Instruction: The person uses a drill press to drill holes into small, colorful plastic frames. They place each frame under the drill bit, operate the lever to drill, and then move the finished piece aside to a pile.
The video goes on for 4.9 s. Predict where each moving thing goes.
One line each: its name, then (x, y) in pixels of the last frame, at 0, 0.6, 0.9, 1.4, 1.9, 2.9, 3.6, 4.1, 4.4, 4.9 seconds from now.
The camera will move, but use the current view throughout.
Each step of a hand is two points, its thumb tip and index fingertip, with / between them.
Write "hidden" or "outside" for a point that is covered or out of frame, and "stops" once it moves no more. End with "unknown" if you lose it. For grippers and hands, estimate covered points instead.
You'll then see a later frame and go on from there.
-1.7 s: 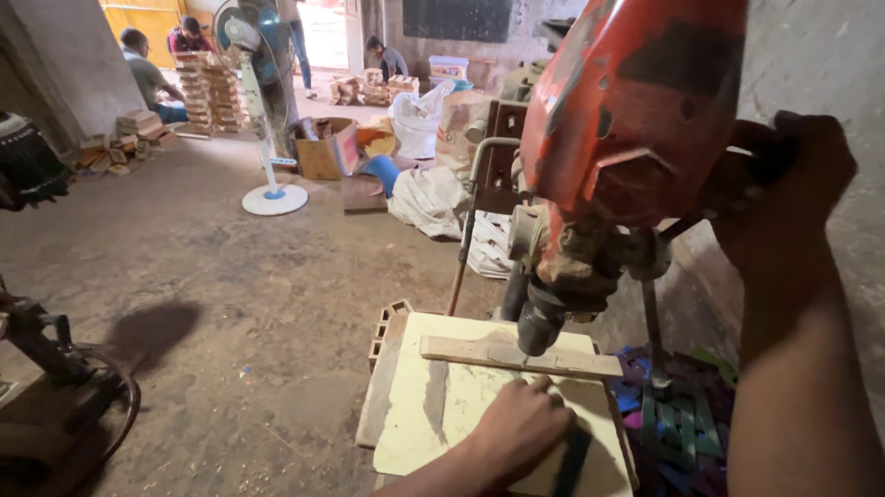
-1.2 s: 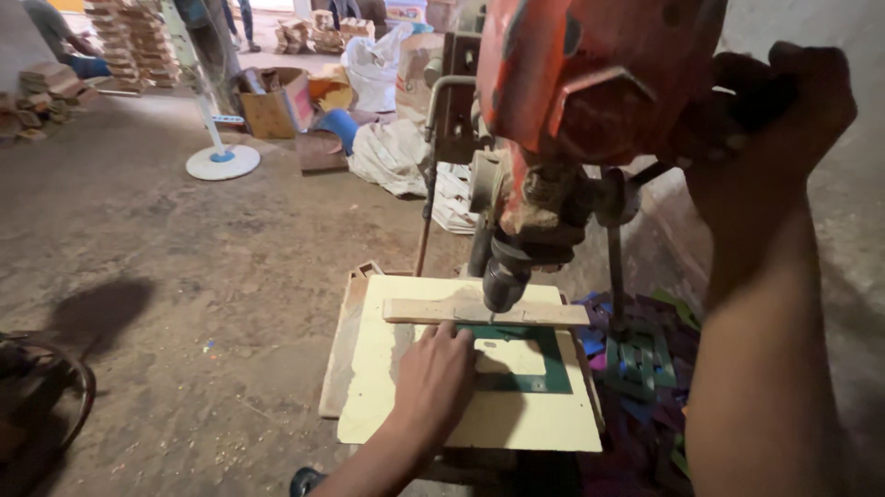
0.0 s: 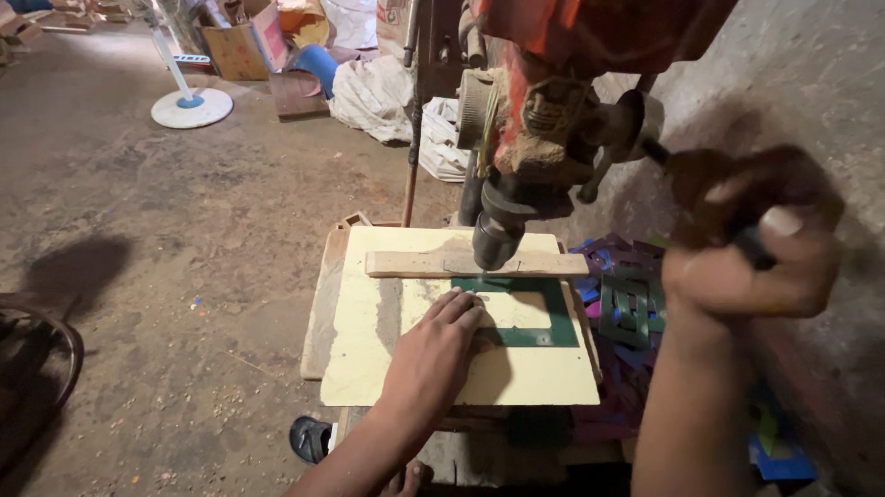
green plastic frame: (516, 312) (514, 316) (469, 309) (461, 310) (460, 309) (518, 365) (630, 320) stops
green plastic frame: hidden hidden hidden hidden hidden hidden hidden (540, 426) (540, 426) (619, 358)
drill press lever with black knob: (719, 210) (762, 149) (776, 143) (763, 151) (725, 204) (651, 254) stops
left hand: (479, 336)/(477, 309) (472, 340)/(471, 310) (428, 336)/(429, 305) (473, 331)/(474, 290) (480, 331)/(470, 292) (497, 387)/(506, 370) (520, 405)/(523, 338) (520, 409)/(520, 345) stops
right hand: (768, 225)/(720, 217) (815, 147)/(747, 149) (860, 104)/(751, 120) (841, 121)/(745, 134) (798, 203)/(728, 202) (551, 418)/(530, 419) (619, 371)/(616, 379) (551, 422)/(566, 408) (551, 410)/(558, 404) (604, 383)/(602, 390)

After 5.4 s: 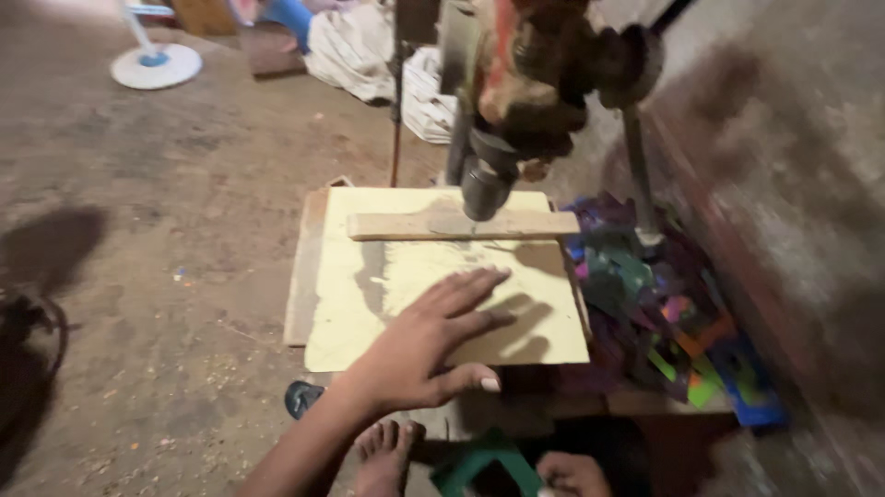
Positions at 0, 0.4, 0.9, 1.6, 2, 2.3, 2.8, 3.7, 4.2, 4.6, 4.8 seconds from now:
green plastic frame: (488, 472) hidden (490, 332) (501, 250) (516, 255) (519, 250) (515, 246) (462, 250) stops
drill press lever with black knob: (643, 200) (643, 200) (643, 200) (770, 20) (787, 78) (762, 112) (706, 174) (805, 63) (792, 68) (743, 126) (714, 167)
left hand: (497, 384)/(509, 313) (471, 380)/(499, 315) (477, 338)/(487, 308) (468, 306)/(473, 282) (469, 303)/(472, 280) (470, 302)/(472, 276) (471, 301)/(475, 278) (434, 307)/(457, 256) (456, 293)/(446, 256) stops
right hand: (549, 476)/(544, 477) (580, 381)/(577, 387) (628, 248)/(626, 243) outside (850, 55)/(745, 94) (838, 102)/(756, 125) (750, 195)/(696, 196) (883, 29)/(756, 68) (852, 51)/(764, 82) (825, 121)/(760, 125) (762, 173)/(709, 182)

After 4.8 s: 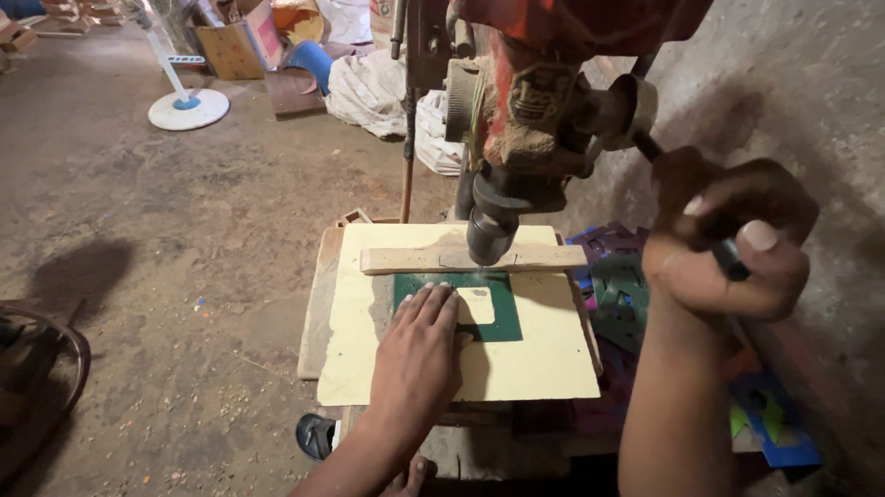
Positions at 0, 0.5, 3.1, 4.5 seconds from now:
green plastic frame: (458, 306) (459, 304) (468, 353) (508, 312)
drill press lever with black knob: (702, 221) (784, 83) hidden (785, 93)
left hand: (461, 333)/(449, 293) (464, 331)/(453, 292) (510, 427)/(516, 410) (462, 340)/(470, 317)
right hand: (756, 220)/(706, 225) (817, 76)/(748, 111) (852, 77)/(755, 118) outside/(768, 81)

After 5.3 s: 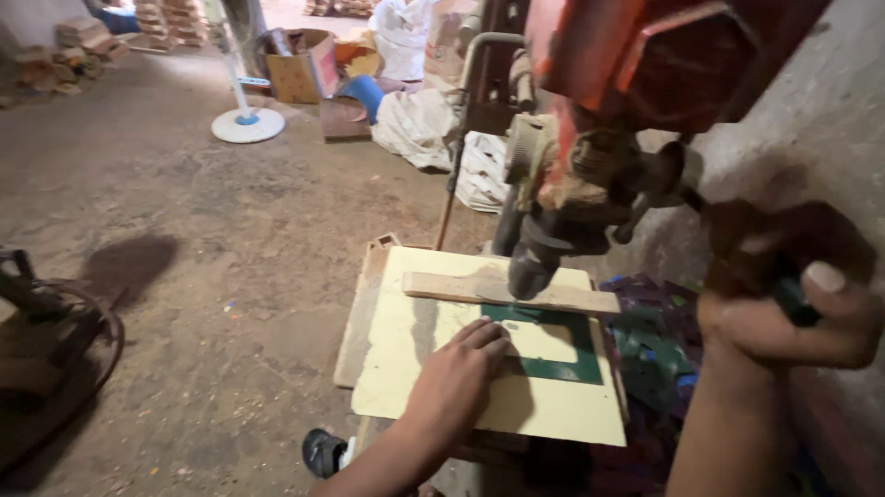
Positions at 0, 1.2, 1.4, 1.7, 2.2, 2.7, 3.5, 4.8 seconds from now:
green plastic frame: (541, 342) (505, 339) (489, 340) (492, 339) (495, 340) (497, 338) (538, 400) (650, 359)
drill press lever with black knob: (763, 265) (835, 193) (827, 201) (835, 202) (790, 263) (743, 287) (713, 300) (713, 300)
left hand: (482, 368)/(504, 339) (503, 363)/(475, 319) (497, 368)/(498, 331) (499, 366)/(500, 327) (502, 365)/(500, 325) (502, 365)/(502, 323) (509, 449)/(514, 412) (511, 421)/(528, 378)
right hand: (862, 272)/(773, 252) outside/(819, 189) outside/(825, 185) outside/(832, 189) (871, 246)/(807, 259) (784, 316)/(749, 300) (565, 461)/(546, 453) (560, 484)/(593, 459)

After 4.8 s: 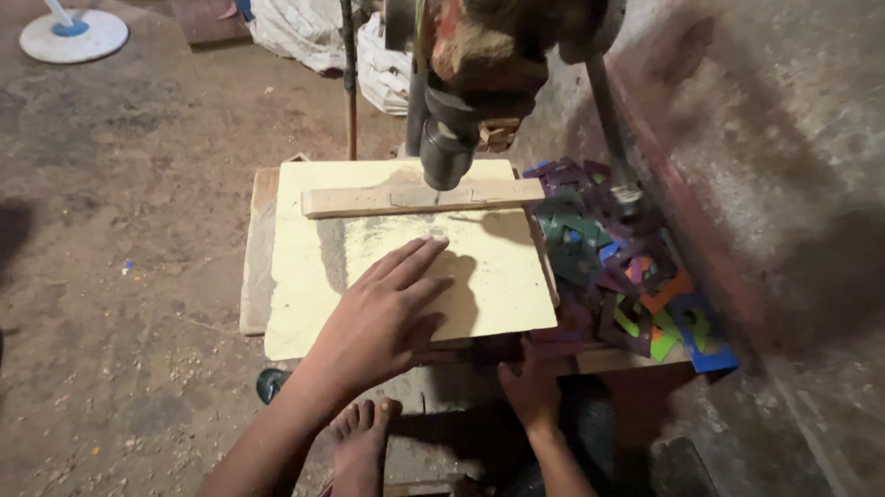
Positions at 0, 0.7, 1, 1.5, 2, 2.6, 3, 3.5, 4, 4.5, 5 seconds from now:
purple plastic frame: hidden (520, 349) (520, 349) (520, 349) (526, 350) (529, 347) (507, 375) (503, 373) (507, 361) (500, 364) (512, 429)
right hand: (502, 364)/(528, 336) (510, 368)/(531, 346) (515, 367)/(536, 347) (517, 374)/(513, 379) (516, 354)/(518, 359) (529, 349)/(530, 344) (512, 391)/(516, 388) (510, 395)/(531, 375) (520, 365)/(534, 360) (510, 371)/(520, 364) (576, 431)/(578, 433)

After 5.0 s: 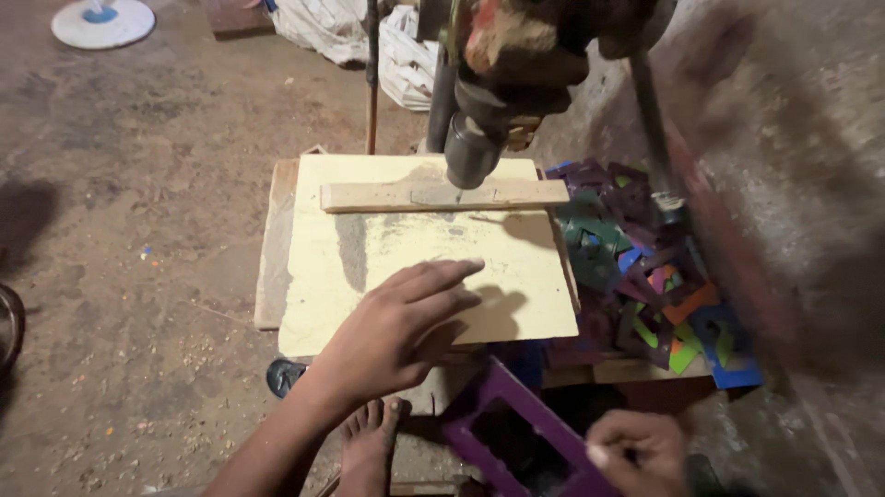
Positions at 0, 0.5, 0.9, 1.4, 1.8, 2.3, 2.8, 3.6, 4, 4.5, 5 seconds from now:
purple plastic frame: (526, 439) (512, 298) (237, 311) (302, 307) (352, 305) (410, 302) (487, 262) (521, 267) (465, 240) (471, 243) (473, 242)
drill press lever with black knob: (658, 159) (658, 159) (658, 159) (658, 159) (658, 159) (658, 159) (658, 159) outside outside (751, 40) (746, 55)
left hand: (456, 333)/(474, 299) (490, 358)/(497, 290) (348, 353)/(339, 288) (329, 352)/(320, 294) (319, 355)/(313, 299) (346, 362)/(357, 305) (442, 305)/(450, 289) (473, 290)/(483, 272) (431, 274)/(430, 256) (435, 278)/(438, 253) (435, 276)/(439, 249)
right hand: (594, 445)/(595, 448) (583, 296)/(577, 292) (316, 391)/(319, 381) (279, 425)/(285, 418) (383, 376)/(388, 378) (512, 337)/(511, 346) (720, 281)/(699, 296) outside outside outside (821, 23)/(714, 47)

